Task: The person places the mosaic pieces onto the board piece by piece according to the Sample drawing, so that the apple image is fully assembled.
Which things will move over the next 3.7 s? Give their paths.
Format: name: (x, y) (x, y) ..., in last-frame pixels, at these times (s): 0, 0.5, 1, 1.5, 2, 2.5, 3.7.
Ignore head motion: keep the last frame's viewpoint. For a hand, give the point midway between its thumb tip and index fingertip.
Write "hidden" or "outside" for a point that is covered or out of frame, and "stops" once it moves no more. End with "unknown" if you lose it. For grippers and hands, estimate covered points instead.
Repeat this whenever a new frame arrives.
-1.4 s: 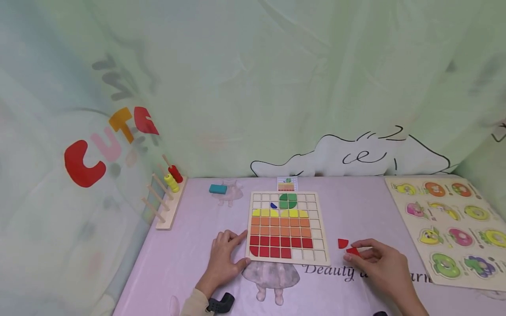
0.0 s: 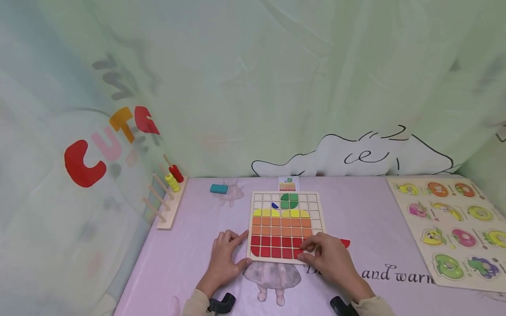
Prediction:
red quarter-circle mosaic piece: (345, 243) (345, 243) (344, 245) (327, 238) (312, 254) stops
right hand: (311, 253) (337, 240) (355, 245) (338, 238) (321, 253) (323, 247) (323, 251)

